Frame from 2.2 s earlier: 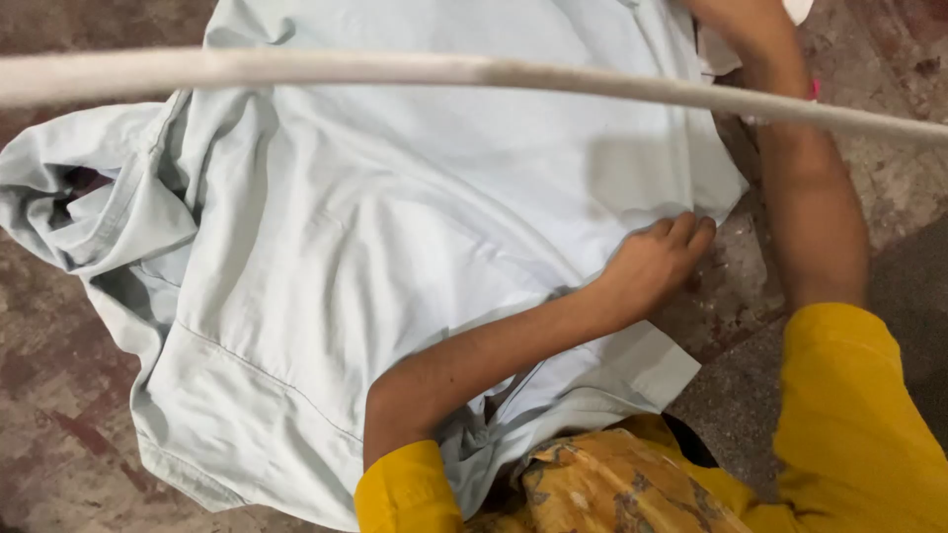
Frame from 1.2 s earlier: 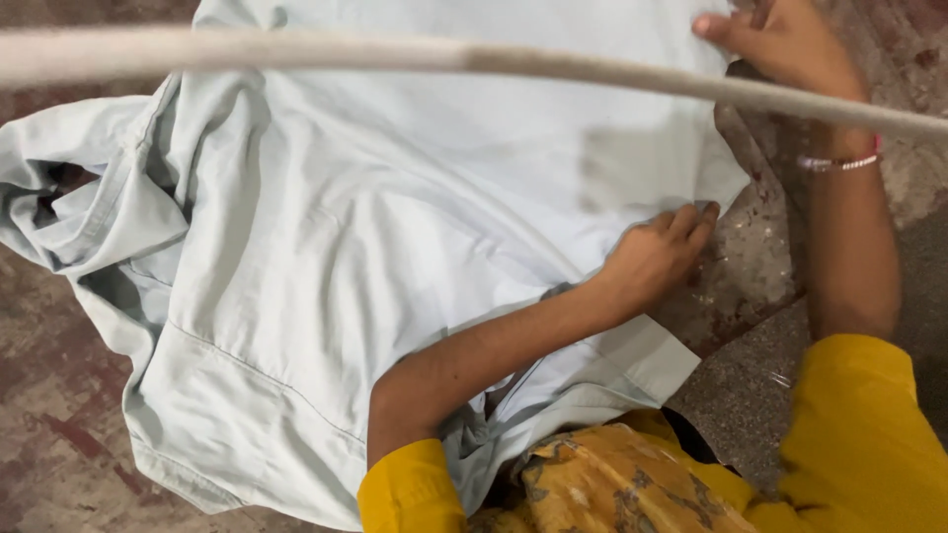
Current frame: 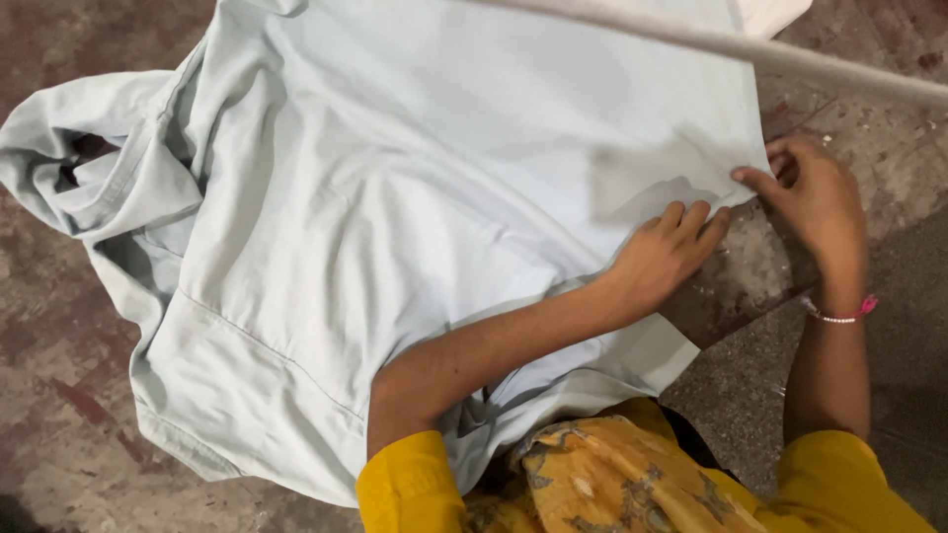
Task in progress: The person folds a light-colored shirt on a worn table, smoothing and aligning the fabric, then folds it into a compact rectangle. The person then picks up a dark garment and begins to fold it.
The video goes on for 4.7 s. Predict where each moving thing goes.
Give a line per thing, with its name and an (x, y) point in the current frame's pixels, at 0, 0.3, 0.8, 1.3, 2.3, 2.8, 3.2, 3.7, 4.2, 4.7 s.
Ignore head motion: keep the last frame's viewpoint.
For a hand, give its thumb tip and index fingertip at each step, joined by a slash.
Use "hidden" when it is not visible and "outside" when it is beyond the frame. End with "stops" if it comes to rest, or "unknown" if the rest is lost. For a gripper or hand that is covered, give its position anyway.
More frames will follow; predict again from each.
pale blue long-sleeved shirt: (444, 170) (447, 156) (426, 167) (417, 179) (415, 200) (381, 257) (369, 257) (377, 243) (395, 231) (386, 241)
left hand: (682, 254)/(722, 205) (670, 262)/(685, 235) (546, 347)/(562, 288) (496, 359)/(462, 308) (460, 405)/(448, 376) (332, 465)/(292, 471) (335, 459)/(322, 462) (341, 461)/(255, 475) (322, 457)/(285, 435) (233, 487)/(197, 464)
right hand: (744, 179)/(767, 170) (715, 179)/(730, 162) (582, 272)/(576, 246) (519, 321)/(507, 287) (517, 383)/(498, 353) (481, 411)/(443, 392) (470, 408)/(434, 409) (477, 393)/(432, 397) (465, 409)/(429, 419) (464, 418)/(415, 423)

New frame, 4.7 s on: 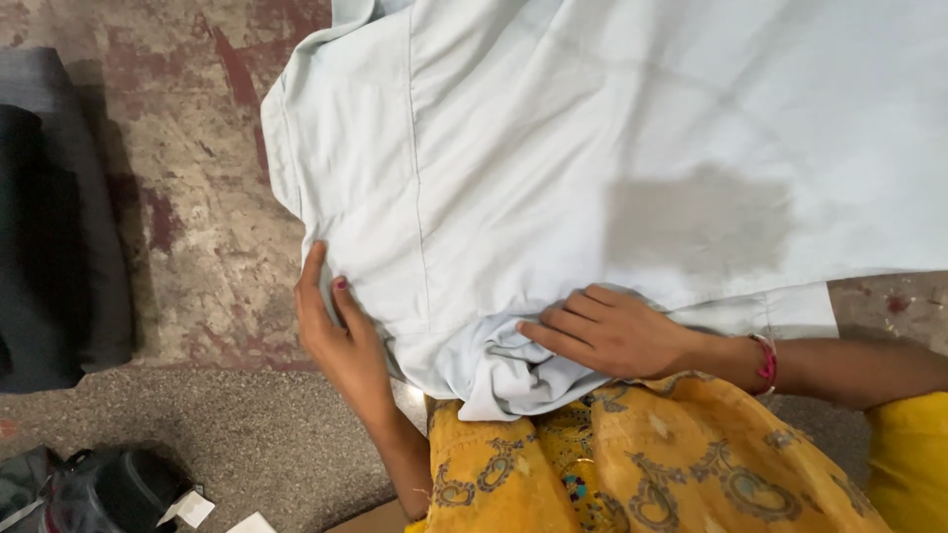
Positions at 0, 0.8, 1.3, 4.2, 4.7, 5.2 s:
pale blue long-sleeved shirt: (607, 133) (600, 120) (617, 81) hidden hidden (542, 108)
left hand: (335, 290)/(318, 250) (420, 251)/(409, 220) (442, 148)/(441, 131) unknown
right hand: (567, 344)/(523, 324) (573, 327)/(532, 306) (478, 159)/(473, 141) unknown

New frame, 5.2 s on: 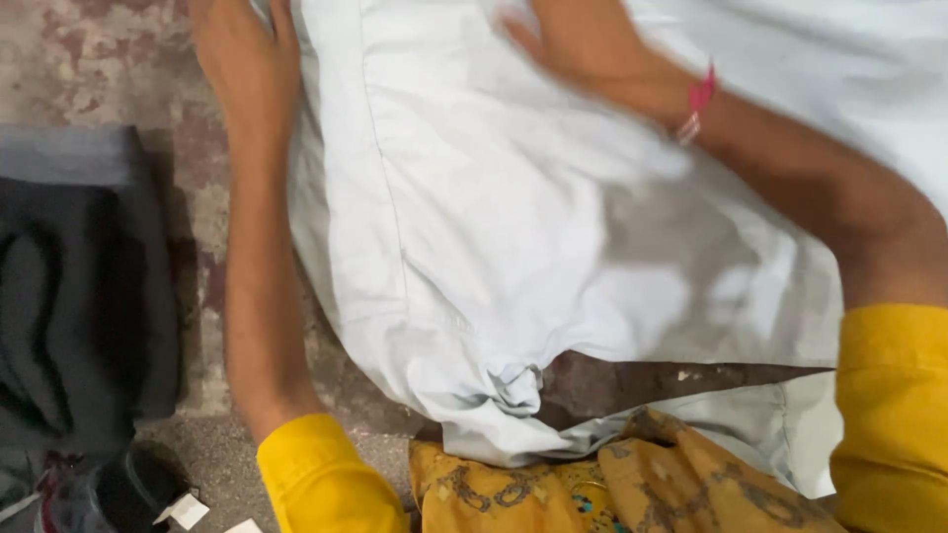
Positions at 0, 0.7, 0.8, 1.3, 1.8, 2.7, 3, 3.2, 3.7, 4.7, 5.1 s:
pale blue long-sleeved shirt: (592, 148) (590, 180) (590, 183) (602, 179) (609, 173) (625, 153) (612, 153) (616, 166) (588, 181) (572, 189) (581, 206)
left hand: (278, 29)/outside (345, 252)/(308, 223) (348, 292)/(292, 270) (326, 312)/(289, 301) (331, 304)/(283, 295) (628, 356)/(660, 318) (622, 354)/(653, 320) (628, 356)/(657, 323) (663, 396)/(662, 367) (543, 393)/(555, 354) (487, 373)/(453, 329)
right hand: (511, 80)/(488, 23) (532, 378)/(500, 341) (552, 393)/(524, 358) (600, 365)/(569, 348) (693, 356)/(677, 337) (816, 347)/(821, 330) (871, 340)/(875, 326) (877, 346)/(888, 330) (728, 406)/(740, 357) (763, 405)/(720, 350) (762, 224)/(698, 186)

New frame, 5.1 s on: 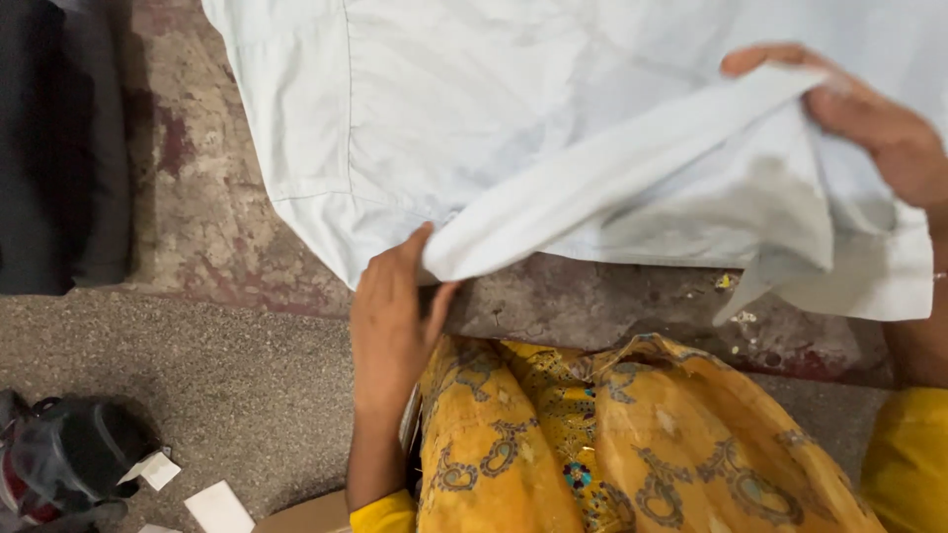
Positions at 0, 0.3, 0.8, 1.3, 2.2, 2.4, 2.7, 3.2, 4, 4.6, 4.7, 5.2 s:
pale blue long-sleeved shirt: (578, 96) (561, 101) (555, 96) (558, 98) (580, 58) (644, 20) (559, 54) (531, 27) (556, 1) outside outside outside
left hand: (457, 282)/(424, 229) (394, 235)/(379, 219) (363, 215)/(337, 172) (342, 201)/(337, 182) (287, 108)/(301, 99) (254, 17)/(256, 25) unknown
right hand: (772, 128)/(708, 89) (708, 30)/(653, 13) outside outside (522, 191)/(518, 143) (533, 93)/(531, 12) (514, 12)/outside outside (619, 34)/outside (817, 194)/(842, 136) (845, 205)/(869, 154) outside

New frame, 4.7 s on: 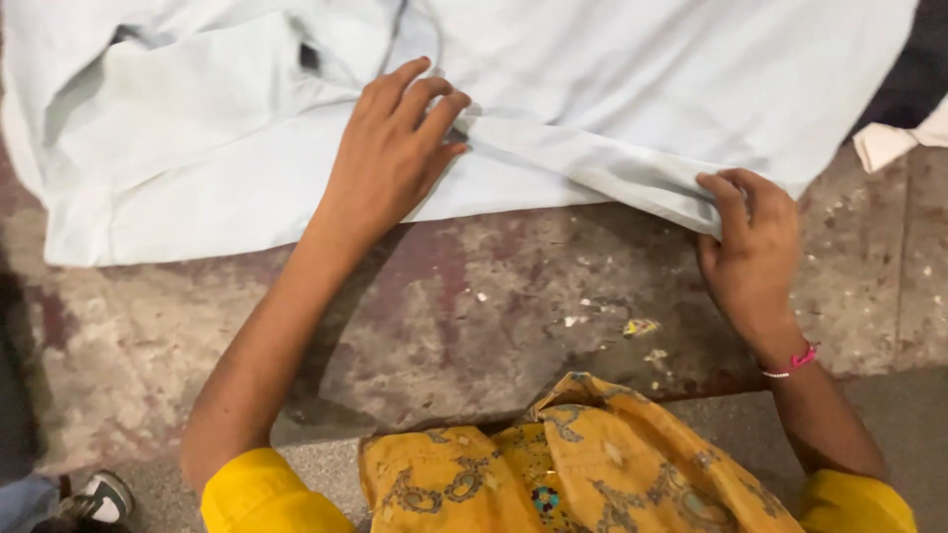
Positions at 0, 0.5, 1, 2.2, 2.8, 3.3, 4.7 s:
pale blue long-sleeved shirt: (481, 81) (478, 20) (548, 43) (556, 33) (559, 40) (552, 42) (454, 64)
left hand: (459, 149)/(460, 101) (568, 66)/(566, 52) (578, 14)/(539, 4) (559, 12)/(542, 1) (561, 28)/(538, 11) (537, 54)/(530, 18) (462, 163)/(474, 137)
right hand: (708, 223)/(710, 181) (850, 62)/(843, 72) (864, 16)/(878, 17) (853, 37)/(883, 25) outside (787, 31)/outside (380, 6)/outside

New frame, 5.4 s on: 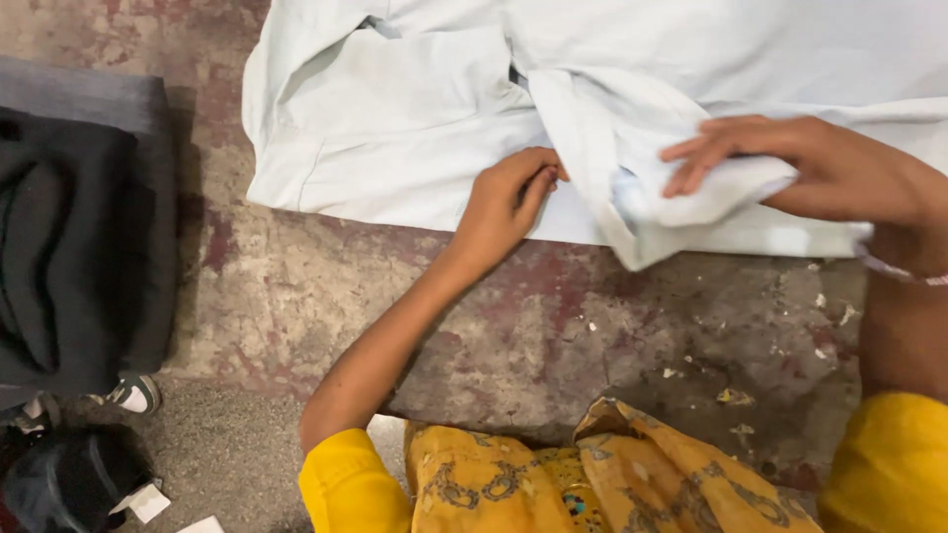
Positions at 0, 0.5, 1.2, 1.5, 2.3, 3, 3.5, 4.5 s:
pale blue long-sleeved shirt: (622, 96) (591, 94) (609, 97) (591, 101) (585, 105) (577, 102) (572, 107) (566, 113)
left hand: (550, 173)/(559, 167) (549, 168)/(558, 162) (560, 176)/(572, 167) (539, 166)/(551, 158) (468, 111)/(479, 108) (356, 104)/(370, 103) (333, 125)/(326, 143) (345, 131)/(330, 152)
right hand: (734, 193)/(687, 185) (619, 159)/(621, 109) (633, 4)/(638, 0) (671, 74)/(645, 62) (688, 37)/(697, 15) (622, 122)/(633, 88) (521, 36)/(546, 44) (597, 176)/(602, 108)

